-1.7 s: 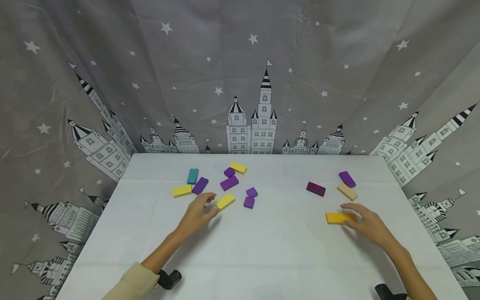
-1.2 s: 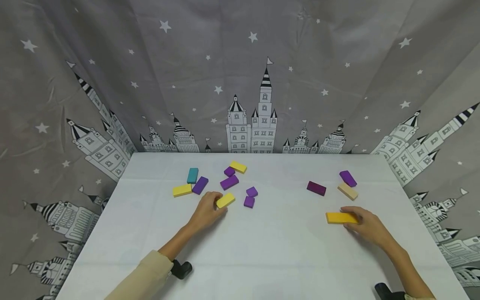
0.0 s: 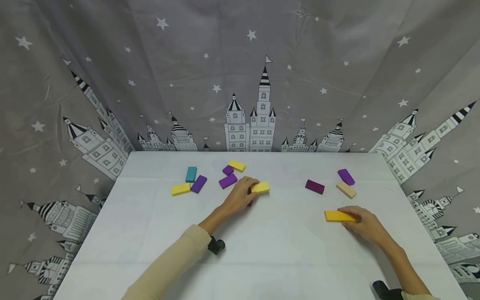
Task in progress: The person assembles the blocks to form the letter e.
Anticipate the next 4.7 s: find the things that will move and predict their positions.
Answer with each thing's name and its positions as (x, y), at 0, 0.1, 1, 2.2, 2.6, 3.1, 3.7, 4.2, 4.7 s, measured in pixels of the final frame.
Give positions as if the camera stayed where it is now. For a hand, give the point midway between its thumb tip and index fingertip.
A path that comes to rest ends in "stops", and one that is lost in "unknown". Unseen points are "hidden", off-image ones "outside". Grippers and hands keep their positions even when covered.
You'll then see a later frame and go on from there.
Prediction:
long orange block: (340, 216) (340, 216) (322, 208) (287, 194) stops
right hand: (331, 215) (331, 216) (314, 207) (279, 193) (275, 193) stops

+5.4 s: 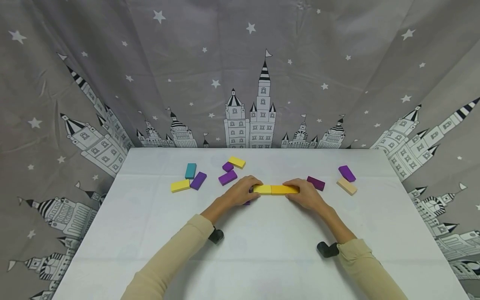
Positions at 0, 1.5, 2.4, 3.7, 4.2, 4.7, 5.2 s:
dark maroon block: (317, 183) (317, 183) (314, 183) (295, 175) stops
right hand: (276, 189) (282, 186) (311, 185) (291, 178) stops

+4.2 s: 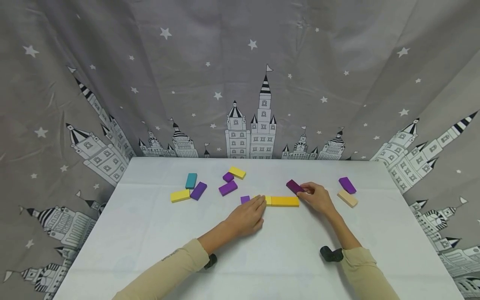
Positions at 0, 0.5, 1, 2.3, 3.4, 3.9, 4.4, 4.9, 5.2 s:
tan wooden block: (347, 197) (347, 197) (347, 197) (347, 197) (347, 198) (348, 198) (346, 198) (328, 185) (314, 177)
right hand: (290, 190) (291, 190) (290, 190) (290, 191) (339, 198) (343, 201) (341, 202) (324, 189) (310, 180)

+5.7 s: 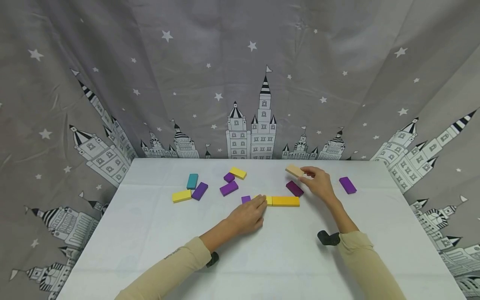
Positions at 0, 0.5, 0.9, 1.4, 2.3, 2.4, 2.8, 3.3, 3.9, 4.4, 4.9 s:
tan wooden block: (295, 172) (287, 173) (284, 174) (281, 176) stops
right hand: (291, 173) (283, 175) (280, 176) (277, 178) (276, 180) (276, 181) (276, 181) (276, 182) (276, 180) (297, 176) (333, 182)

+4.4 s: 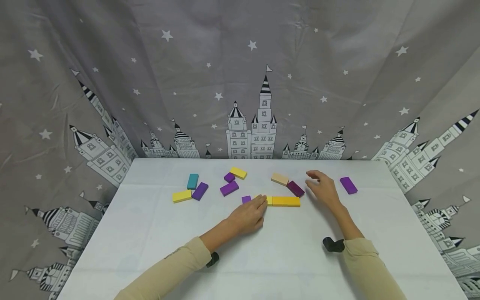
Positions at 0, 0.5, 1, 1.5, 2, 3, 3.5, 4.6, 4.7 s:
purple rectangular block: (349, 185) (348, 184) (348, 185) (348, 185) (331, 176) (294, 168) (275, 165) (263, 174) (263, 175)
right hand: (298, 176) (333, 183) (343, 187) (343, 187) (327, 178) (290, 168) (271, 165) (258, 173) (258, 174)

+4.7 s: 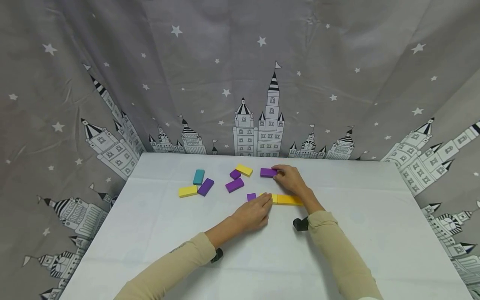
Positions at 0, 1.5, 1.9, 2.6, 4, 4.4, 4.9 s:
left hand: (261, 207) (262, 207) (262, 207) (262, 207) (262, 205) (233, 184) (224, 186)
right hand: (264, 171) (264, 173) (271, 168) (290, 178) (287, 190) unknown

